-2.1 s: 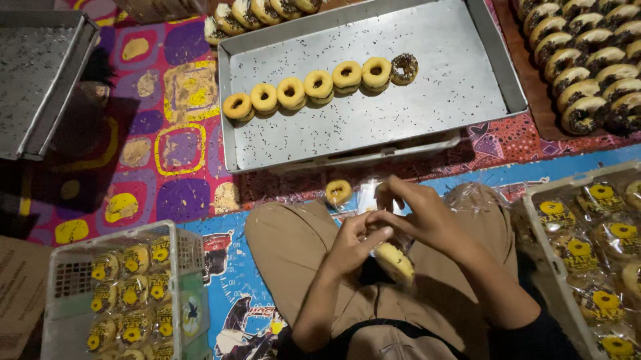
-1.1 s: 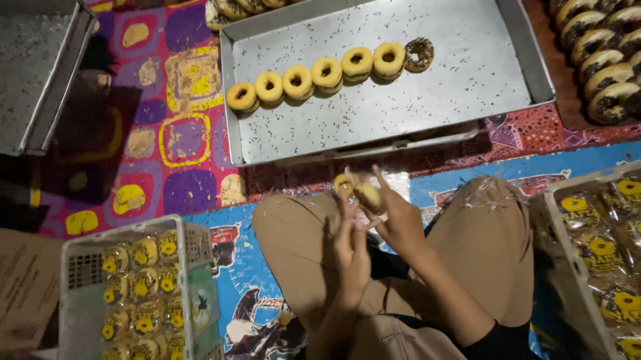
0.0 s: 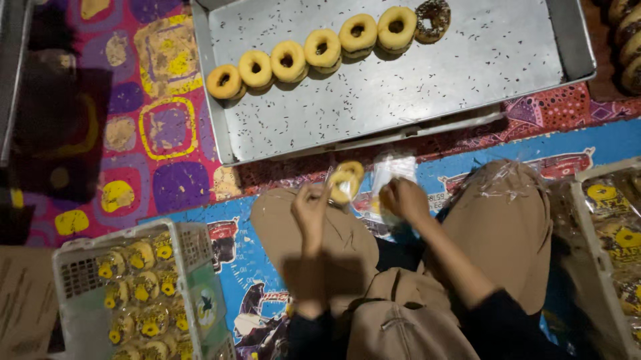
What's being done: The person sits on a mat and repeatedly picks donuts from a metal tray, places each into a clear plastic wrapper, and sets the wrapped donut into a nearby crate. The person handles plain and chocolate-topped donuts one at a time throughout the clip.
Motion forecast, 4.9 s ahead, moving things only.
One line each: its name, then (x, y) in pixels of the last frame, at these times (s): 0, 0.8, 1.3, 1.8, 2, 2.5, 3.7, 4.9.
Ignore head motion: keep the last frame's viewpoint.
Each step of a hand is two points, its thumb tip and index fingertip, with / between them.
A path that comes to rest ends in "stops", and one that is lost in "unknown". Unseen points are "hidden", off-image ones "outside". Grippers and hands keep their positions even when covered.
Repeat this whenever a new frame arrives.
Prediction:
wrapped donut: (344, 187) (348, 168) stops
chocolate sprinkle donut: (431, 20) (431, 20) (431, 20) (398, 148) (364, 184) (386, 218) (353, 217) (314, 219)
clear wrapper with yellow logo: (382, 203) (401, 184) (306, 150) (322, 155) (360, 179) (386, 217) (352, 219) (314, 220)
left hand: (329, 185)/(321, 189) (438, 189)/(442, 176) (283, 146)/(289, 135) (299, 153)/(314, 139) (331, 173)/(350, 150) (356, 194)/(345, 175) (336, 241)/(323, 211) (294, 215)/(288, 217)
right hand: (386, 190)/(389, 190) (417, 200)/(415, 184) (420, 34)/(455, 3) (412, 164)/(421, 136) (374, 206)/(383, 170) (417, 245)/(404, 238) (363, 241)/(367, 199) (329, 208)/(334, 218)

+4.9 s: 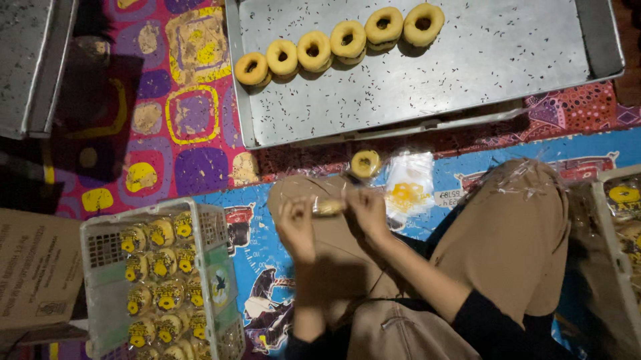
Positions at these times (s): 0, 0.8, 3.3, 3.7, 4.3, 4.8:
wrapped donut: (366, 163) (369, 160) (382, 166) (617, 262) outside hidden
wrapped donut: hidden (375, 163) (395, 168) (615, 254) hidden hidden
chocolate sprinkle donut: (330, 206) (430, 193) hidden hidden hidden hidden
clear wrapper with yellow logo: (330, 206) (428, 191) hidden hidden hidden hidden
left hand: (310, 200)/(304, 201) (362, 163)/(379, 136) (394, 186)/(389, 149) (535, 248)/(552, 221) (359, 163)/(373, 159) (304, 185)/(319, 176)
right hand: (345, 196)/(349, 207) (429, 202)/(434, 179) (609, 267)/outside (624, 281)/outside outside (420, 180)/(423, 170)

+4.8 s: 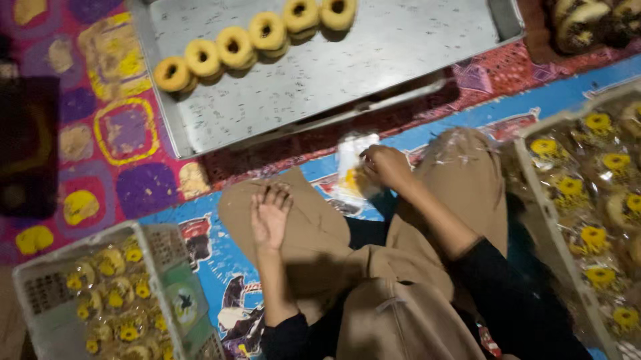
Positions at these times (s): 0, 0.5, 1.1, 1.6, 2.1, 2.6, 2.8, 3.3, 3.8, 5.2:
chocolate sprinkle donut with plain underside: (338, 9) (338, 9) (338, 9) (328, 5) (315, 177) (296, 180) (324, 195) (358, 250) (317, 211) (307, 228)
clear wrapper with yellow logo: (356, 175) (359, 179) (365, 135) (254, 162) (282, 157) (285, 167) (323, 183) (357, 241) (319, 208) (308, 226)
left hand: (255, 197)/(270, 185) (299, 180)/(304, 168) (314, 174)/(305, 140) (224, 161)/(232, 152) (252, 158)/(269, 142) (270, 176)/(270, 147) (295, 177)/(288, 157) (348, 222)/(353, 220) (301, 208)/(313, 195) (275, 204)/(278, 205)
right hand: (370, 171)/(372, 161) (365, 168)/(366, 167) (350, 188)/(350, 152) (315, 16)/outside (320, 199)/(326, 168) (328, 203)/(324, 189) (341, 215)/(329, 214) (343, 234)/(329, 220) (438, 127)/(443, 129) (302, 191)/(302, 195)

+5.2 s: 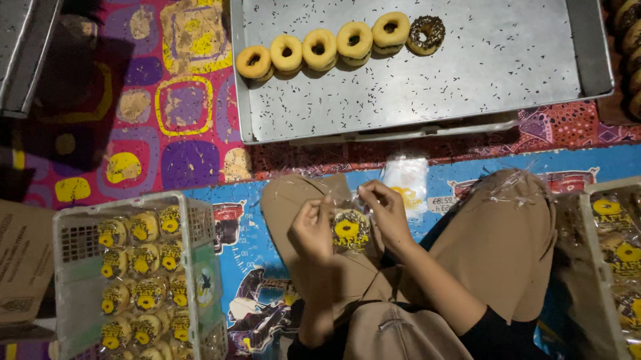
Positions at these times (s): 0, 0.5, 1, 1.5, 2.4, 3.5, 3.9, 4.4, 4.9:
chocolate sprinkle donut with plain underside: (350, 229) (327, 208) (356, 154) (353, 159) stops
chocolate sprinkle donut: (426, 35) (426, 35) (426, 35) (426, 35) (424, 18) (421, 242) (420, 258) (374, 189) (361, 217)
clear wrapper with yellow logo: (349, 227) (327, 208) (356, 154) (353, 159) stops
clear wrapper with yellow logo: hidden hidden (393, 179) (412, 190) (308, 135) (417, 230) (422, 253) (375, 191) (361, 218)
left hand: (328, 197)/(330, 199) (315, 204)/(311, 207) (362, 159)/(351, 145) (420, 178)/(423, 175) (293, 126)/(305, 121) (389, 191)/(411, 179) (413, 234)/(421, 235) (353, 201)/(346, 175) (345, 190)/(348, 192)
right hand: (357, 190)/(355, 194) (375, 197)/(374, 200) (402, 170)/(400, 160) (422, 193)/(415, 183) (417, 42)/(442, 20) (429, 224)/(426, 208) (434, 245)/(422, 229) (440, 200)/(450, 161) (398, 198)/(379, 197)

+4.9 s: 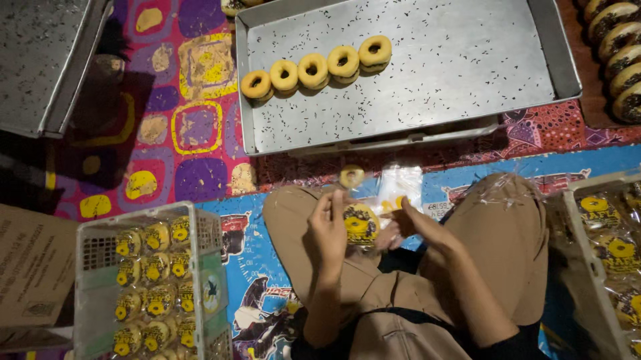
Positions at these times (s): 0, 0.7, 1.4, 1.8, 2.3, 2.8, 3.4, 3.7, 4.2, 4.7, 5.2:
chocolate sprinkle donut with plain underside: (352, 177) (352, 177) (384, 180) (477, 233) hidden hidden hidden hidden hidden hidden hidden
chocolate sprinkle donut: (360, 225) (332, 218) (420, 195) (494, 237) outside hidden hidden hidden hidden hidden hidden
clear wrapper with yellow logo: (352, 177) (352, 177) (384, 180) hidden hidden hidden hidden hidden hidden hidden hidden
clear wrapper with yellow logo: (360, 225) (332, 218) (419, 196) (491, 238) outside hidden hidden hidden hidden hidden hidden
left hand: (341, 196)/(346, 199) (321, 220)/(318, 217) (380, 185)/(393, 174) (483, 210)/(499, 228) (511, 200)/(533, 224) (336, 178)/(347, 176) (382, 193)/(377, 180) (386, 205)/(374, 188) (407, 211)/(389, 191) (404, 209)/(391, 189) (405, 199)/(391, 185)
right hand: (394, 206)/(378, 207) (351, 235)/(356, 224) (423, 201)/(427, 176) (485, 252)/(524, 201) outside (639, 252)/outside (406, 190)/(407, 177) (397, 189)/(398, 181) (409, 184)/(402, 171) (405, 184)/(400, 174) (412, 189)/(411, 182)

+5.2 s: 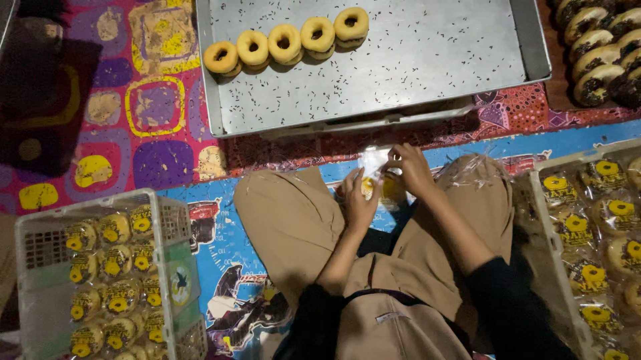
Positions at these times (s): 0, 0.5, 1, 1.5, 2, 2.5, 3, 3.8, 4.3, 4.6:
chocolate sprinkle donut with plain underside: (352, 23) (352, 23) (352, 23) (352, 23) (338, 20) (354, 139) (333, 149) (396, 232) (337, 177) (350, 185)
clear wrapper with yellow logo: (377, 180) (390, 187) (386, 194) (323, 122) (257, 147) (295, 109) (329, 145) (394, 227) (336, 177) (349, 185)
left hand: (380, 185)/(366, 171) (375, 175)/(383, 176) (381, 178)/(388, 181) (290, 127)/(293, 98) (229, 139)/(234, 131) (262, 105)/(282, 88) (312, 139)/(321, 118) (390, 217)/(392, 211) (313, 170)/(309, 141) (310, 179)/(297, 157)
right hand: (387, 175)/(386, 168) (397, 186)/(396, 168) (387, 217)/(386, 199) (332, 158)/(318, 119) (336, 11)/(341, 1) (363, 153)/(373, 119) (378, 192)/(369, 186) (404, 223)/(393, 198) (460, 154)/(470, 96) (337, 191)/(358, 136)

